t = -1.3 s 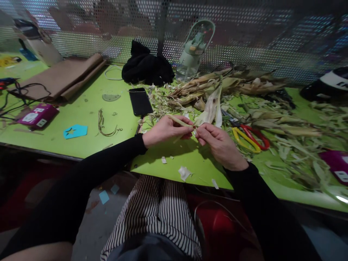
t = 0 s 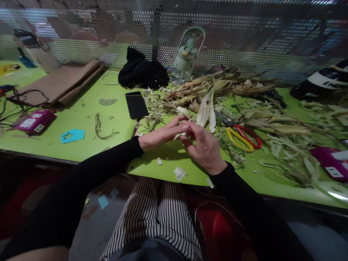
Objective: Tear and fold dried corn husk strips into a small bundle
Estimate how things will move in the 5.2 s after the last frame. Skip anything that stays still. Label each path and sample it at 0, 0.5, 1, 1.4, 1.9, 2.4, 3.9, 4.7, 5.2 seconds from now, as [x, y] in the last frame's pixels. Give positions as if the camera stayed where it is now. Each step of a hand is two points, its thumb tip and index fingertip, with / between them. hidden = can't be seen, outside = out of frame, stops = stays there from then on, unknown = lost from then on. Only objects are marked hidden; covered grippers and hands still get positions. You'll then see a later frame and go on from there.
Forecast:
knotted pale corn husk strips: [184, 132] [197, 125] [184, 128] [188, 129] [187, 127] [183, 130] [186, 129] stops
left hand: [189, 126]/[192, 118] [183, 130]/[192, 116] [187, 129]/[187, 128] [189, 129]/[186, 125] [189, 131]/[187, 128] [185, 133]/[184, 130] [189, 132]/[185, 138] [186, 130]/[187, 136] [186, 130]/[186, 136]
right hand: [184, 135]/[180, 129] [205, 119]/[205, 119] [184, 133]/[182, 132] [189, 127]/[191, 128] [187, 127]/[189, 129] [184, 132]/[183, 131] [186, 131]/[185, 130] [188, 129]/[188, 128] [187, 129]/[187, 124]

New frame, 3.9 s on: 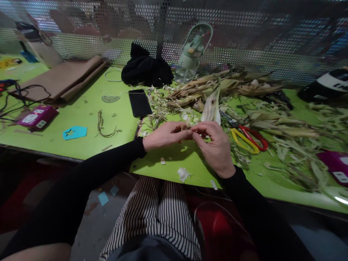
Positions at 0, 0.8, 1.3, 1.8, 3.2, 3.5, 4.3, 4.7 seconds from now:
knotted pale corn husk strips: [190, 129] [191, 130] [191, 127] [192, 127] [189, 132] [190, 132] [188, 134] [188, 136]
left hand: [194, 133]/[190, 138] [190, 130]/[191, 137] [190, 130]/[190, 136] [191, 132]/[190, 139] [190, 132]/[190, 138] [190, 133]/[190, 140] [188, 132]/[190, 138] [186, 137]/[191, 140]

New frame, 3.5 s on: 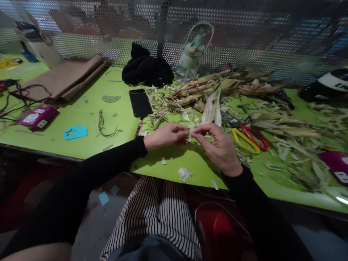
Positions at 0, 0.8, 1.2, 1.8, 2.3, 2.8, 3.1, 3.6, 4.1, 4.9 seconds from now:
knotted pale corn husk strips: [191, 132] [189, 134] [188, 136] [192, 139] [193, 138] [195, 135] [194, 134] [195, 131] [198, 127] [200, 133]
left hand: [191, 133]/[190, 140] [189, 132]/[191, 137] [187, 137]/[191, 140] [192, 139]/[192, 140] [192, 139]/[194, 139] [195, 136]/[195, 135] [199, 137]/[197, 138] [199, 135]/[195, 136] [196, 131]/[194, 130] [197, 139]/[199, 132]
right hand: [191, 133]/[191, 132] [193, 134]/[188, 134] [194, 135]/[190, 136] [195, 136]/[192, 137] [196, 137]/[193, 138] [197, 132]/[198, 130] [195, 133]/[196, 131] [197, 132]/[194, 132] [199, 129]/[200, 119] [203, 123]/[203, 127]

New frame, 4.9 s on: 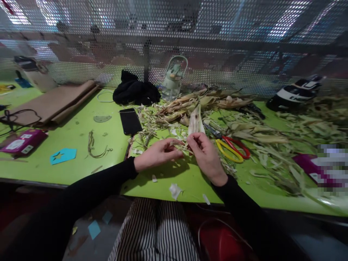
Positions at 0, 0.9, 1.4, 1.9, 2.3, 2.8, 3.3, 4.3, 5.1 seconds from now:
knotted pale corn husk strips: [185, 146] [177, 142] [179, 143] [179, 145] [178, 149] [179, 147] [178, 149] [176, 143] [181, 147]
left hand: [183, 153]/[184, 145] [179, 146]/[176, 144] [178, 152]/[178, 142] [178, 147]/[175, 143] [179, 148]/[173, 148] [181, 152]/[177, 147] [182, 151]/[180, 149] [177, 145]/[175, 140] [184, 155]/[183, 152]
right hand: [186, 137]/[187, 141] [176, 146]/[178, 152] [180, 142]/[179, 139] [175, 148]/[179, 139] [174, 151]/[176, 147] [178, 144]/[178, 145] [178, 143]/[180, 144] [176, 144]/[177, 143] [181, 138]/[186, 147]

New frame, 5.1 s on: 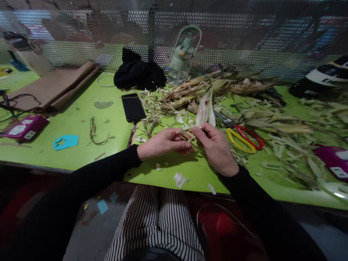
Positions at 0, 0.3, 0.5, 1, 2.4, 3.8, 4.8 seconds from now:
knotted pale corn husk strips: [190, 136] [191, 144] [191, 137] [184, 130] [186, 133] [190, 145] [188, 133]
left hand: [193, 144]/[191, 141] [196, 153]/[190, 147] [194, 138]/[190, 139] [186, 129]/[184, 130] [187, 134]/[182, 134] [187, 148]/[190, 148] [185, 136]/[183, 140]
right hand: [190, 126]/[195, 136] [190, 127]/[194, 137] [194, 124]/[191, 132] [190, 129]/[193, 131] [188, 135]/[189, 144] [185, 133]/[185, 134] [199, 122]/[194, 122]

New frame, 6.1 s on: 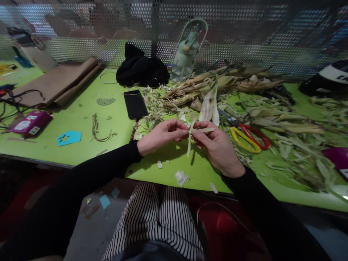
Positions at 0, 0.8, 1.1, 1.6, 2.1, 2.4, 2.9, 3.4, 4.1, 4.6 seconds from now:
left hand: [189, 131]/[186, 131] [186, 133]/[186, 123] [183, 134]/[190, 122] [189, 126]/[186, 128] [192, 129]/[183, 129] [188, 129]/[184, 128] [184, 128]/[191, 124] stops
right hand: [190, 129]/[189, 128] [186, 134]/[183, 129] [188, 131]/[185, 129] [189, 128]/[190, 124] [189, 127]/[191, 132] [190, 127]/[192, 134] [200, 128]/[201, 124] [187, 137]/[179, 132] [191, 130]/[190, 129] [188, 129]/[190, 126]

